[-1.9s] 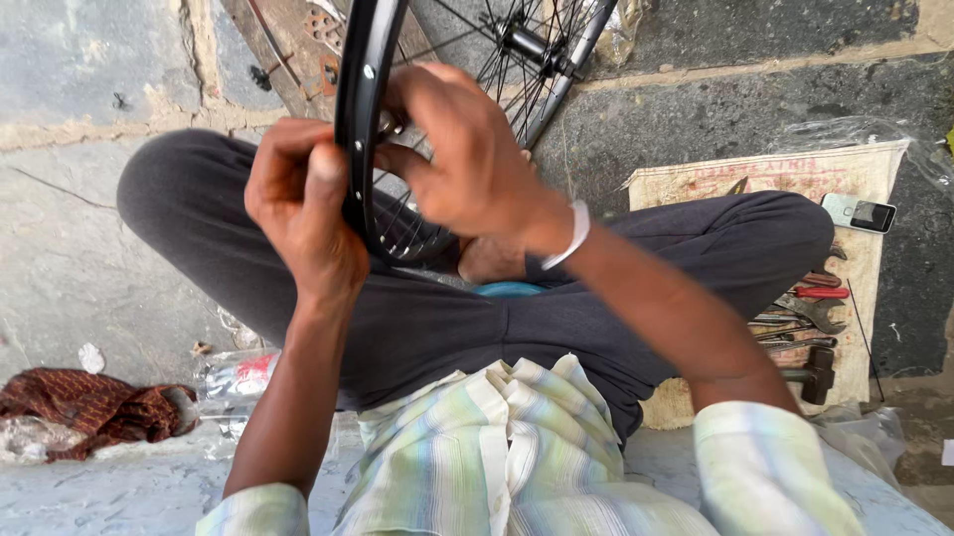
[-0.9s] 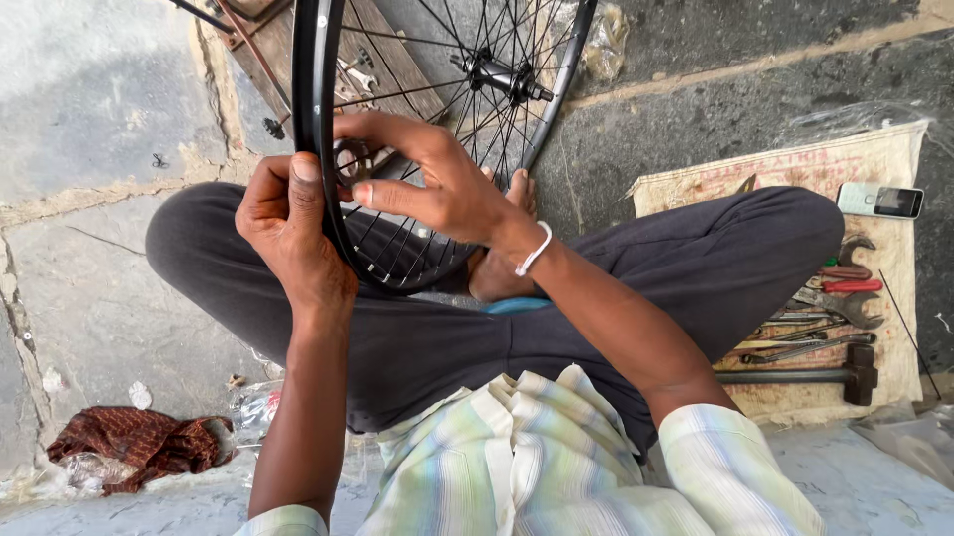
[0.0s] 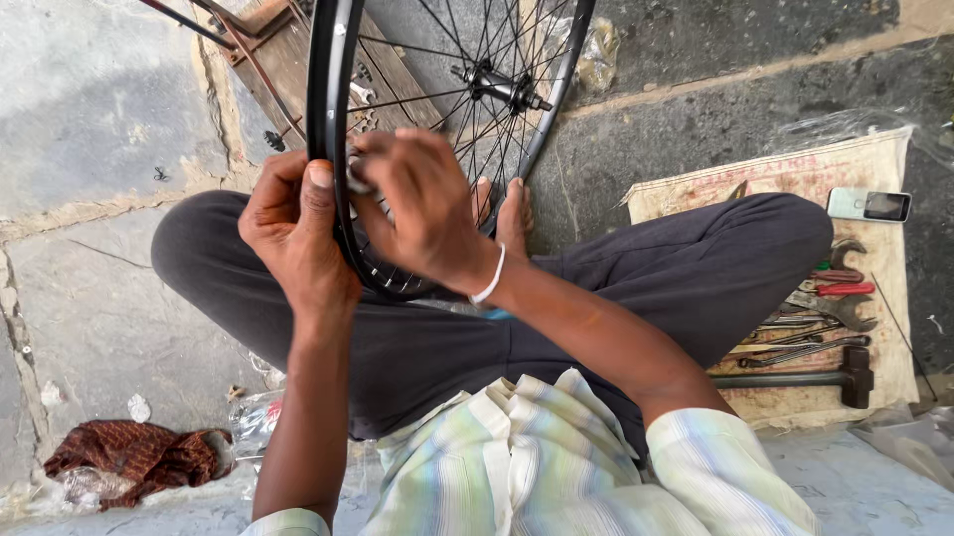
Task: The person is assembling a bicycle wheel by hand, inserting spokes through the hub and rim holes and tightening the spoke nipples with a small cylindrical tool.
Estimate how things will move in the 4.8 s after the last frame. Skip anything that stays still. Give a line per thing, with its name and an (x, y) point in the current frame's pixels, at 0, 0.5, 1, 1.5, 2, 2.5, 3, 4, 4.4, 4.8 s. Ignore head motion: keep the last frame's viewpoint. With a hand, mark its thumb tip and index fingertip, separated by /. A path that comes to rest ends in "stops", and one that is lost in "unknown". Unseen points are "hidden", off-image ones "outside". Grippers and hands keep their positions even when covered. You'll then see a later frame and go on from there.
black spoked bicycle wheel: (447, 112) (447, 113) (440, 111) (440, 110) (437, 117) (439, 108) (446, 112) (425, 124) (431, 129) (429, 118)
round metal spoke wrench: (358, 171) (359, 165) (355, 171) (354, 168) (353, 179) (350, 158) (377, 152) (340, 183) (349, 186) (351, 182)
left hand: (311, 161)/(317, 151) (320, 173)/(333, 154) (310, 165)/(329, 167) (315, 159)/(328, 157) (310, 171)/(327, 170) (311, 165)/(331, 169) (330, 213)/(316, 167) (292, 187)/(315, 200) (306, 187)/(333, 185) (302, 185)/(317, 192)
right hand: (357, 186)/(361, 162) (345, 180)/(356, 150) (343, 177)/(357, 146) (355, 182)/(358, 153) (344, 164)/(357, 154) (351, 197)/(344, 133) (371, 168)/(366, 155) (344, 214)/(323, 177) (364, 217)/(359, 183) (357, 207)/(343, 167)

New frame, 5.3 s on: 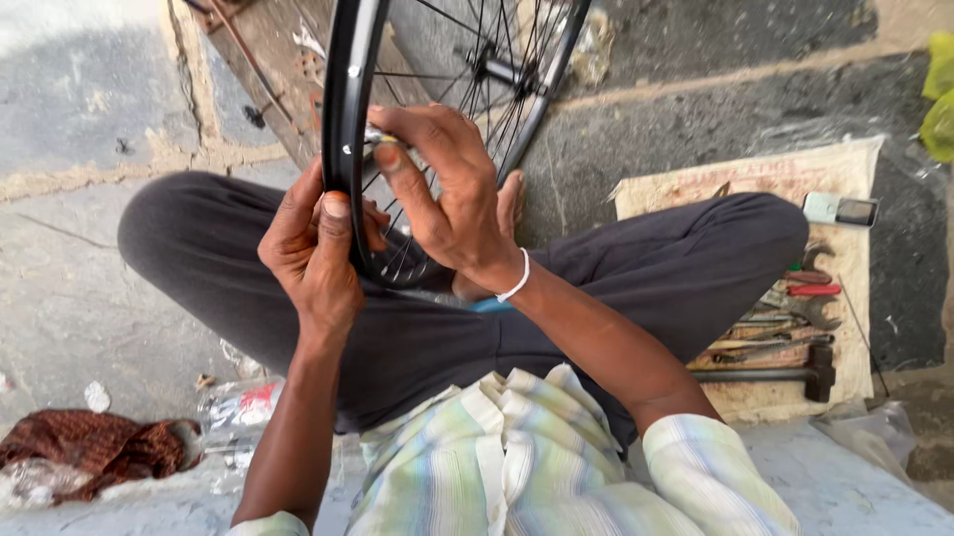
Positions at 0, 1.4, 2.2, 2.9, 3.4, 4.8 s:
black spoked bicycle wheel: (452, 98) (450, 104) (438, 110) (438, 132) (409, 162) (455, 173)
round metal spoke wrench: (379, 137) (361, 166) (359, 157) (365, 164) (405, 136) (577, 146)
left hand: (336, 199)/(328, 151) (321, 164)/(343, 171) (315, 167)/(327, 172) (319, 169)/(340, 170) (413, 265)/(365, 241) (389, 145)/(346, 112)
right hand: (391, 159)/(387, 126) (380, 181)/(371, 151) (356, 193)/(336, 132) (359, 195)/(364, 153) (423, 172)/(426, 139) (586, 145)/(577, 151)

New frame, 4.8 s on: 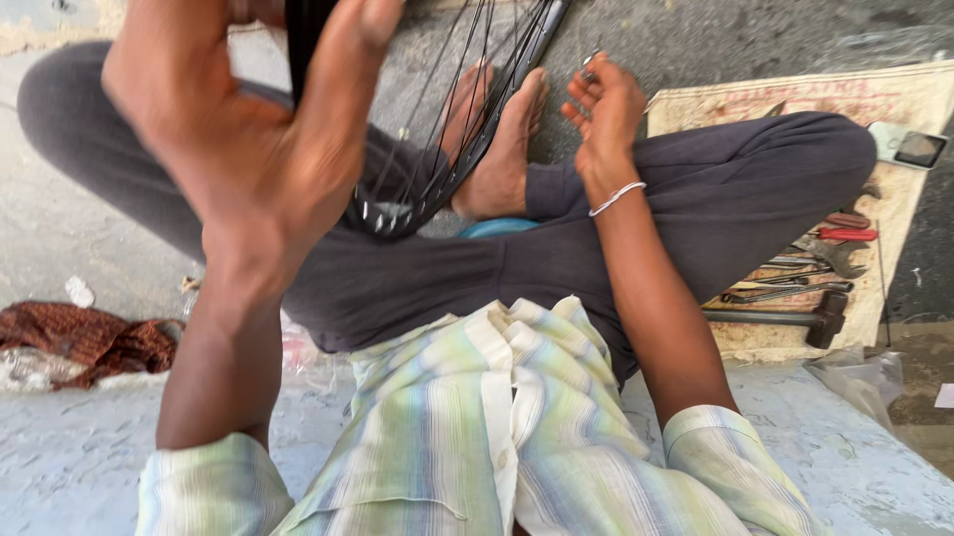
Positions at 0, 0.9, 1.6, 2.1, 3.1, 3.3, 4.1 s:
black spoked bicycle wheel: (432, 89) (393, 98) (416, 106) (422, 111) (413, 117) (400, 118) (378, 129)
round metal spoke wrench: (592, 61) (579, 67) (577, 70) (577, 69) (579, 64) (570, 63) (568, 66)
left hand: (344, 45)/outside (355, 166)/(280, 125) (410, 199)/(359, 150) (423, 205)/(378, 162) (297, 35)/(275, 66) (286, 41)/(255, 69) (269, 63)/(210, 85)
right hand: (603, 60)/(592, 67) (590, 57)/(580, 70) (589, 59)/(579, 71) (588, 57)/(576, 73) (586, 53)/(573, 63) (583, 52)/(570, 65) (578, 55)/(565, 66)

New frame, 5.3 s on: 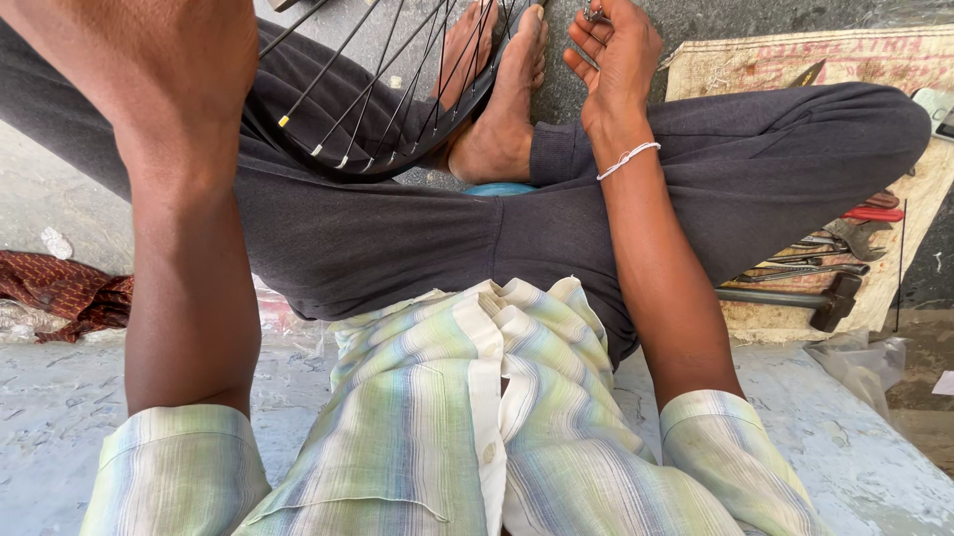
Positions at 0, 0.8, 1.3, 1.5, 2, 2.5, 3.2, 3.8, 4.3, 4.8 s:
black spoked bicycle wheel: (373, 74) (370, 59) (395, 67) (385, 69) (364, 73) (388, 63) outside outside outside outside
round metal spoke wrench: (596, 13) (597, 8) (604, 6) (602, 11) (601, 17) (600, 15) (641, 18) (307, 7) (316, 7) (298, 7)
left hand: outside (369, 122)/(274, 75) outside unknown
right hand: outside/(596, 15) outside/(599, 11) outside/(602, 13) (625, 1)/(608, 17) (619, 2)/(602, 19) (614, 3)/(601, 20) (627, 28)/(626, 25) (303, 69)/outside (307, 61)/outside (295, 78)/outside

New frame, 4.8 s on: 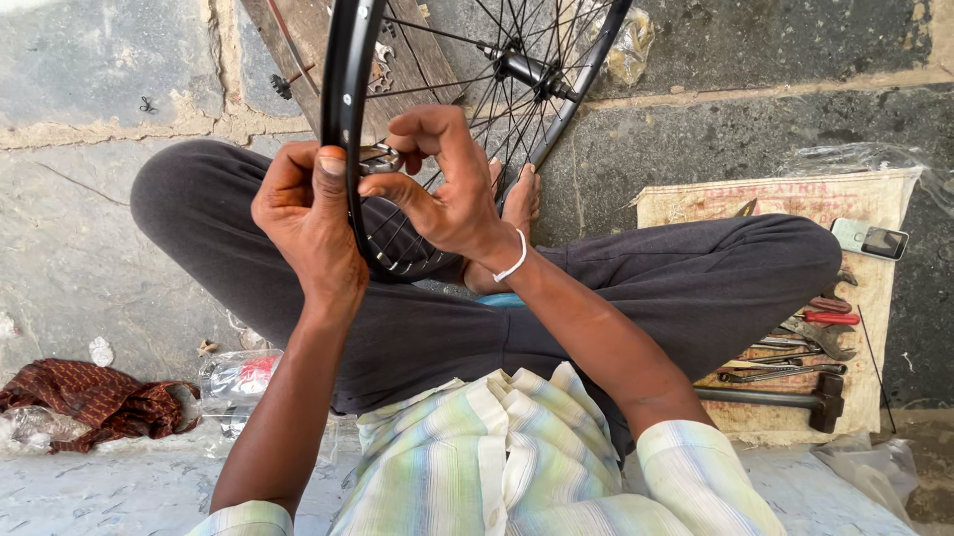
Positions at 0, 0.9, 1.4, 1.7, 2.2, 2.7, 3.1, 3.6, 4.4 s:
black spoked bicycle wheel: (470, 98) (478, 98) (471, 103) (487, 97) (481, 97) (484, 93) (484, 90) (478, 94) (492, 88)
round metal spoke wrench: (380, 158) (386, 168) (414, 141) (414, 139) (405, 135) (389, 148) (382, 151) (379, 145) (405, 142)
left hand: (333, 157)/(346, 173) (339, 166)/(364, 185) (328, 113)/(352, 148) (351, 148)/(361, 176) (346, 145)/(342, 114) (342, 147)/(365, 150) (324, 150)/(355, 169) (335, 146)/(359, 168) (351, 152)/(358, 140)
right hand: (374, 196)/(403, 130) (382, 202)/(370, 136) (417, 165)/(426, 138) (409, 171)/(427, 121) (404, 166)/(408, 133) (386, 172)/(385, 130) (372, 184)/(386, 117) (381, 163)/(389, 133) (388, 175)/(396, 126)

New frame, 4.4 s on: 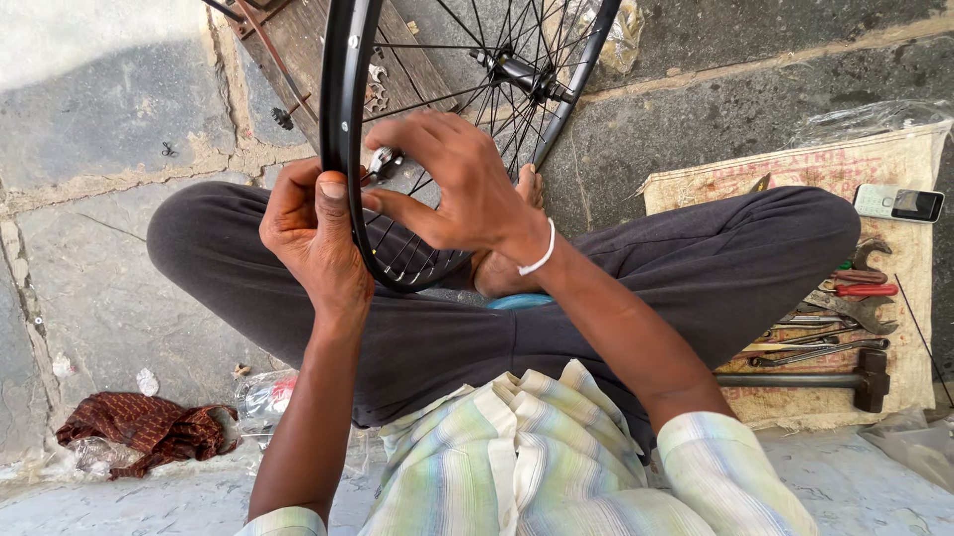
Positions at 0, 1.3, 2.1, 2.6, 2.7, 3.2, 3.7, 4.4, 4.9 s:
round metal spoke wrench: (383, 162) (381, 177) (390, 172) (378, 162) (384, 151) (376, 174) (372, 175) (384, 128) (353, 168)
left hand: (330, 177)/(340, 164) (334, 175)/(354, 188) (342, 167)/(356, 185) (335, 164)/(351, 149) (341, 163)/(360, 167) (335, 163)/(360, 187) (323, 170)/(358, 170) (304, 148)/(346, 182) (303, 188)/(342, 209)
right hand: (370, 195)/(374, 148) (383, 201)/(356, 153) (403, 177)/(407, 141) (367, 172)/(372, 131) (372, 160)/(375, 136) (379, 162)/(396, 127) (372, 197)/(375, 137) (374, 168)/(402, 117) (361, 208)/(367, 159)

